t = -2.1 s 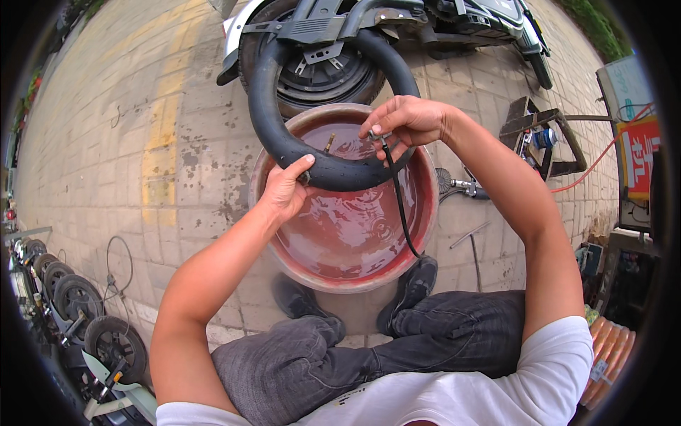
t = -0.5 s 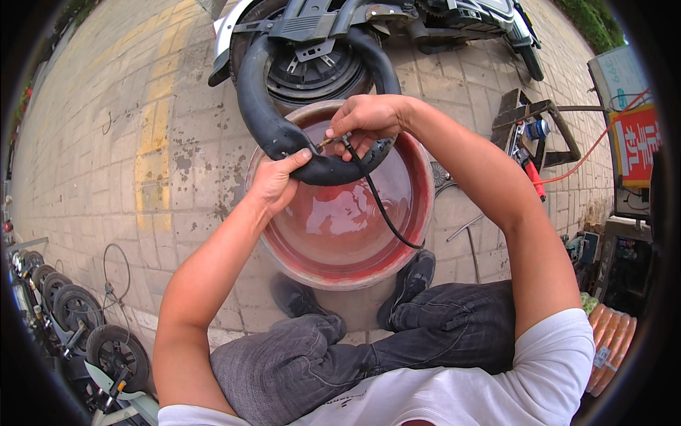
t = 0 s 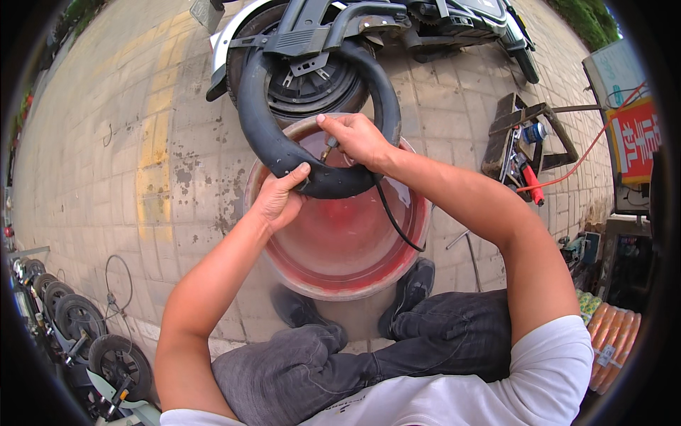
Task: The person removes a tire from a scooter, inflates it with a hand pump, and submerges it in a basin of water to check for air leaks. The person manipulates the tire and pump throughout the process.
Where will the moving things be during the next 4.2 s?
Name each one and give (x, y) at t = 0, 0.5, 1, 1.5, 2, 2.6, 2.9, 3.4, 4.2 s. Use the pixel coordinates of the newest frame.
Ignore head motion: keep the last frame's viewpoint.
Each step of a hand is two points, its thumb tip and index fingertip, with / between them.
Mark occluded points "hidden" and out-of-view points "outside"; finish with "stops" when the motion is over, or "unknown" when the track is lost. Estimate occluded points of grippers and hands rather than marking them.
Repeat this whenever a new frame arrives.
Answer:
black rubber inner tube: (325, 183) (317, 175) (286, 176) (293, 171) (302, 170) (312, 203) (306, 182) (333, 195) (333, 195)
black air hose with metal chuck and gauge: (383, 200) (400, 125) (400, 125) (400, 125) (400, 125) (400, 125) (400, 125) (421, 133) (422, 127)
left hand: (303, 163)/(303, 152) (253, 76)/(246, 87) (210, 123)/(208, 136) (219, 154)/(215, 169) (232, 68)/(224, 78) (237, 145)/(232, 160) (237, 138)/(225, 127) (299, 205)/(304, 194) (305, 212)/(315, 181)
right hand: (319, 118)/(324, 137) (392, 82)/(394, 82) (362, 43)/(363, 45) (366, 53)/(369, 56) (366, 56)/(370, 53) (366, 70)/(377, 76) (461, 138)/(462, 114) (452, 198)/(452, 170) (453, 191)/(452, 182)

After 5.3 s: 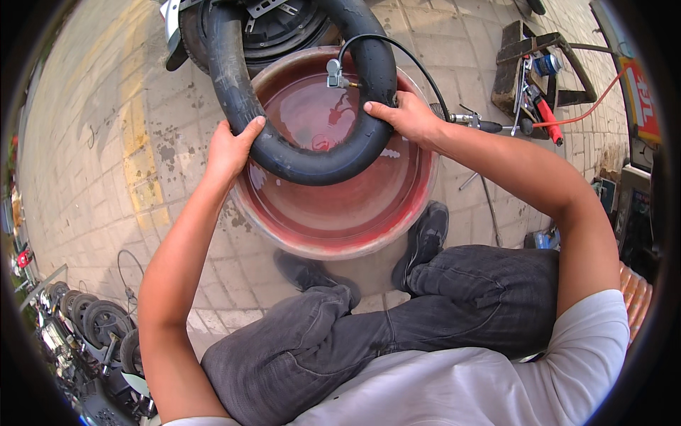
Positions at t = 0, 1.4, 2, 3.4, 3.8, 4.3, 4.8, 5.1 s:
black rubber inner tube: (314, 168) (319, 152) (328, 150) (352, 141) (353, 142) (359, 147) (320, 153) (320, 152)
left hand: (262, 117)/(247, 125) (283, 119)/(275, 129) (288, 120)/(285, 125) (296, 120)/(287, 116) (296, 121)/(288, 117) (297, 122)/(287, 118) (282, 123)/(277, 127) (272, 117)/(270, 126)
right hand: (368, 102)/(370, 102) (355, 108)/(366, 106) (364, 107)/(366, 99) (371, 106)/(366, 93) (370, 106)/(367, 94) (369, 108)/(366, 94) (352, 110)/(362, 98) (363, 97)/(370, 99)

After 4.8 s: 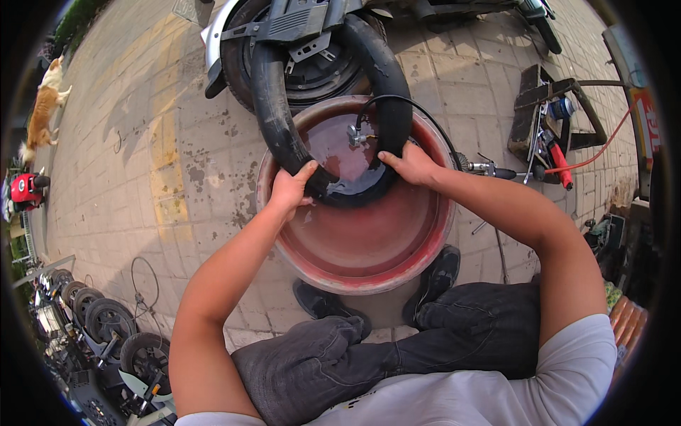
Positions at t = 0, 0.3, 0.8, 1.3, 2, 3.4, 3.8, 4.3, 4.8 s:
black rubber inner tube: (347, 194) (348, 194) (363, 186) (371, 177) (370, 175) (357, 179) (341, 182) (336, 180) (333, 173)
black air hose with metal chuck and gauge: (420, 109) (420, 109) (439, 102) (435, 89) (434, 95) (435, 97) (442, 107) (446, 157) (456, 149)
left hand: (315, 163)/(309, 165) (307, 157)/(303, 163) (298, 161)/(292, 159) (304, 158)/(297, 155) (303, 159)/(299, 159) (303, 159)/(300, 161) (296, 163)/(297, 166) (292, 161)/(294, 166) (242, 87)/(241, 100)
right hand: (379, 156)/(388, 143) (391, 147)/(396, 147) (376, 131)/(380, 96) (379, 121)/(379, 93) (376, 125)/(373, 99) (369, 121)/(380, 100) (370, 105)/(377, 98) (356, 104)/(361, 83) (428, 81)/(433, 83)

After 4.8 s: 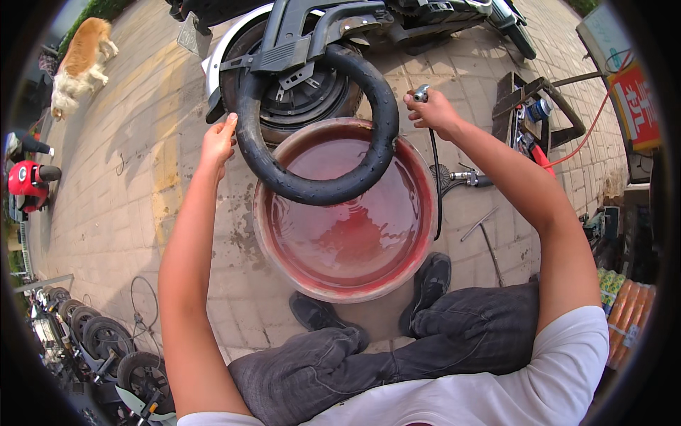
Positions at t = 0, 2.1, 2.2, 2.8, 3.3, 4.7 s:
black rubber inner tube: (321, 192) (309, 209) (307, 209) (317, 205) (317, 204) (338, 193)
black air hose with metal chuck and gauge: (435, 160) (419, 138) (416, 134) (394, 136) (394, 142) (388, 139)
left hand: (236, 114)/(235, 127) (241, 182)/(236, 198) (241, 187)/(237, 203) (263, 179)/(261, 197) (262, 177)/(261, 192) (268, 180)/(270, 192)
right hand: (401, 98)/(407, 100) (368, 56)/(374, 76) (372, 47)/(371, 74) (345, 51)/(337, 71) (310, 77)/(325, 77) (339, 85)/(332, 76)

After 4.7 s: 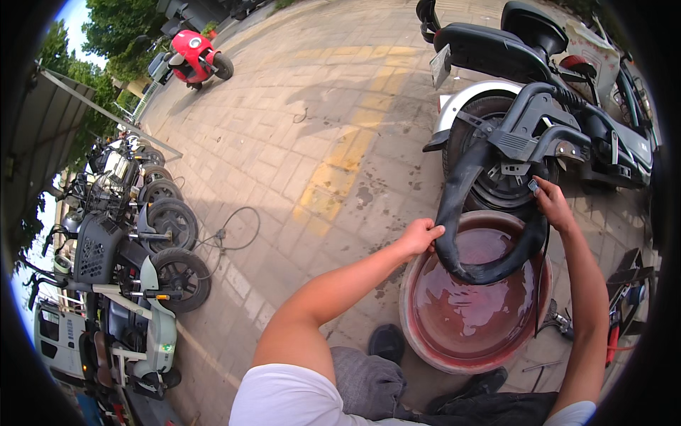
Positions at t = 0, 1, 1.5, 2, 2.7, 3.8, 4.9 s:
black rubber inner tube: (484, 274) (489, 287) (490, 275) (490, 276) (474, 271) (463, 300) (465, 295)
black air hose with metal chuck and gauge: (543, 258) (525, 255) (536, 256) (536, 259) (551, 258) stops
left hand: (444, 227)/(439, 237) (468, 288)/(472, 284) (472, 282)/(488, 264) (469, 283)/(490, 259) (464, 196)/(442, 192) (474, 248)/(462, 248) (473, 247)/(464, 243)
right hand: (534, 191)/(532, 178) (551, 335)/(564, 308) (560, 322)/(560, 314) (557, 326)/(561, 313) (532, 283)/(527, 291) (510, 274)/(510, 275) (506, 270)/(508, 269)

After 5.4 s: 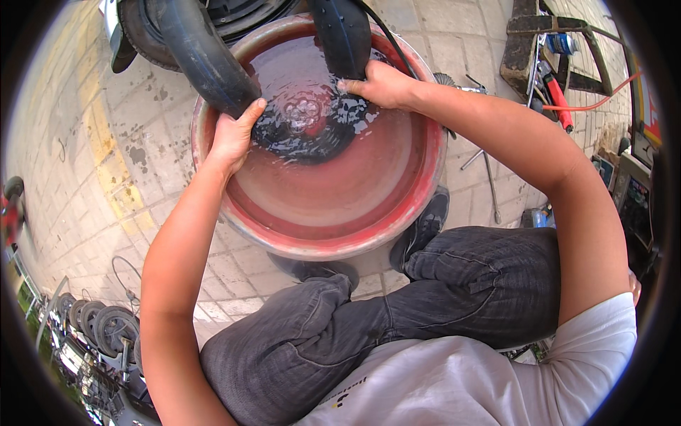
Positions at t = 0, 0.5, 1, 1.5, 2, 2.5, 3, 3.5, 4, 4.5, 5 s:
black rubber inner tube: (306, 147) (305, 146) (309, 161) (341, 135) (328, 149) (316, 147) (292, 147) (306, 134) stops
black air hose with metal chuck and gauge: (394, 43) (394, 43) (394, 43) (394, 43) (394, 43) (394, 43) (413, 61) (412, 53) (418, 39) (418, 33) (419, 33)
left hand: (263, 100)/(258, 94) (261, 101)/(258, 94) (249, 108)/(255, 99) (235, 98)/(243, 101) (249, 127)/(257, 131) (309, 180)/(310, 176) (166, 99)/(152, 102) (186, 68)/(169, 73) (185, 66)/(173, 73) (186, 66)/(176, 71) (186, 69)/(180, 69)
right hand: (337, 87)/(340, 76) (334, 88)/(342, 69) (345, 83)/(352, 83) (388, 86)/(391, 71) (364, 174)/(393, 175) (381, 152)/(346, 126) outside outside outside outside outside

